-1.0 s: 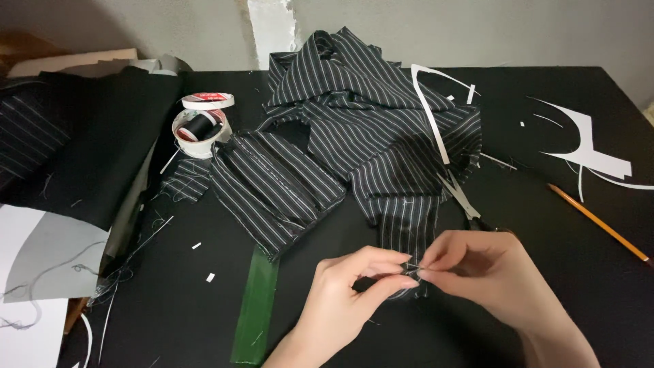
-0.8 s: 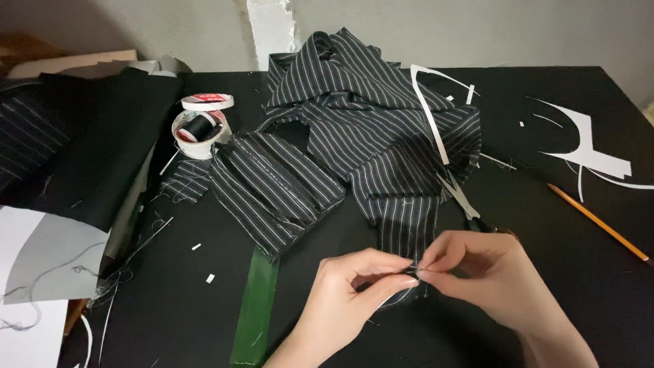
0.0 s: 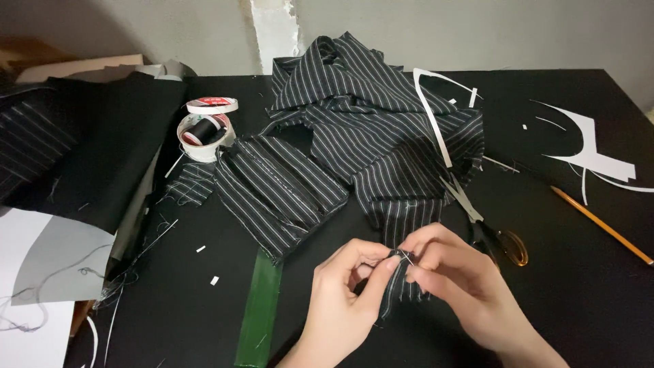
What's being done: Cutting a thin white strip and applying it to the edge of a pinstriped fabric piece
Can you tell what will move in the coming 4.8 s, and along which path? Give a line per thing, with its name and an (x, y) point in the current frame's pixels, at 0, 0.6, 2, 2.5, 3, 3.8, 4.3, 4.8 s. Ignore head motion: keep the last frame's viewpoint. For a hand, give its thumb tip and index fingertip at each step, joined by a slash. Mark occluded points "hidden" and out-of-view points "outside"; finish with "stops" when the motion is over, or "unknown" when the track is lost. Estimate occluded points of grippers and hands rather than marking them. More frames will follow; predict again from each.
narrow pinstriped fabric strip: (396, 268) (398, 268) (406, 275) (407, 269) (404, 279) (394, 288) (397, 299) (398, 280)
sewing needle: (407, 258) (407, 261) (406, 269) (399, 251) (405, 242) hidden hidden hidden
left hand: (394, 262)/(394, 262) (395, 262)/(390, 258) (400, 282)/(403, 276) (398, 269)/(400, 267) (403, 271)/(405, 272) (394, 277)/(394, 276) (404, 288)/(401, 280) (396, 275)/(389, 257)
right hand: (416, 270)/(423, 295) (416, 274)/(424, 299) (420, 279)/(406, 297) (413, 270)/(409, 294) (408, 251)/(403, 262) unknown

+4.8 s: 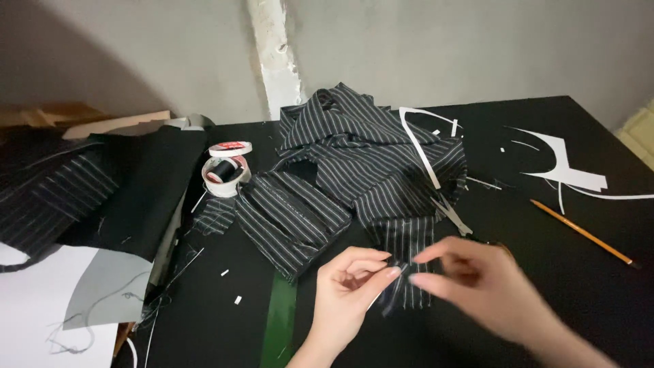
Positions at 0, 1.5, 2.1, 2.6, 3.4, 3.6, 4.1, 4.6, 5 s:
narrow pinstriped fabric strip: (399, 278) (396, 262) (395, 263) (391, 262) (397, 267) (399, 265) (400, 270) (398, 267) (399, 265)
thin white strip: (374, 302) (400, 298) (399, 301) (394, 301) (405, 302) (407, 299) (406, 306) stops
left hand: (397, 274)/(390, 259) (398, 269)/(397, 258) (397, 269)/(397, 259) (387, 263)/(391, 261) (396, 270)/(395, 266) stops
right hand: (421, 275)/(421, 268) (404, 263)/(401, 275) (405, 264)/(403, 275) (407, 264)/(399, 270) (405, 262)/(411, 280) (407, 263)/(407, 275) stops

